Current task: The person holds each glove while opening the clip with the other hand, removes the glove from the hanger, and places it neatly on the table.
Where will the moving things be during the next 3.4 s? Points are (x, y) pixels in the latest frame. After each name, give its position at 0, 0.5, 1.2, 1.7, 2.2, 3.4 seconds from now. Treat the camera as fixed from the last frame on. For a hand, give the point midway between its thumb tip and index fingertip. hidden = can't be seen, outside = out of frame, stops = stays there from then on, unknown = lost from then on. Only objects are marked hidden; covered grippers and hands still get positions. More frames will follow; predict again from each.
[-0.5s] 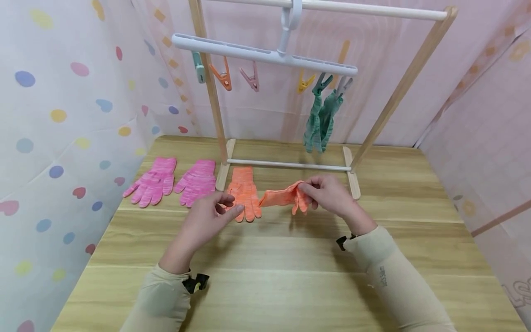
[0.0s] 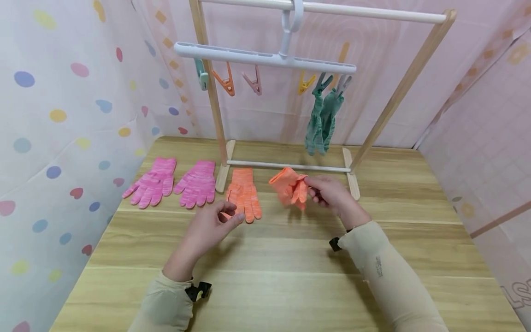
orange knit glove: (290, 186) (302, 191) (283, 193) stops
left hand: (228, 212) (229, 215) (240, 221) (248, 231) (248, 231) unknown
right hand: (293, 185) (306, 197) (288, 200) (285, 199) (292, 195) unknown

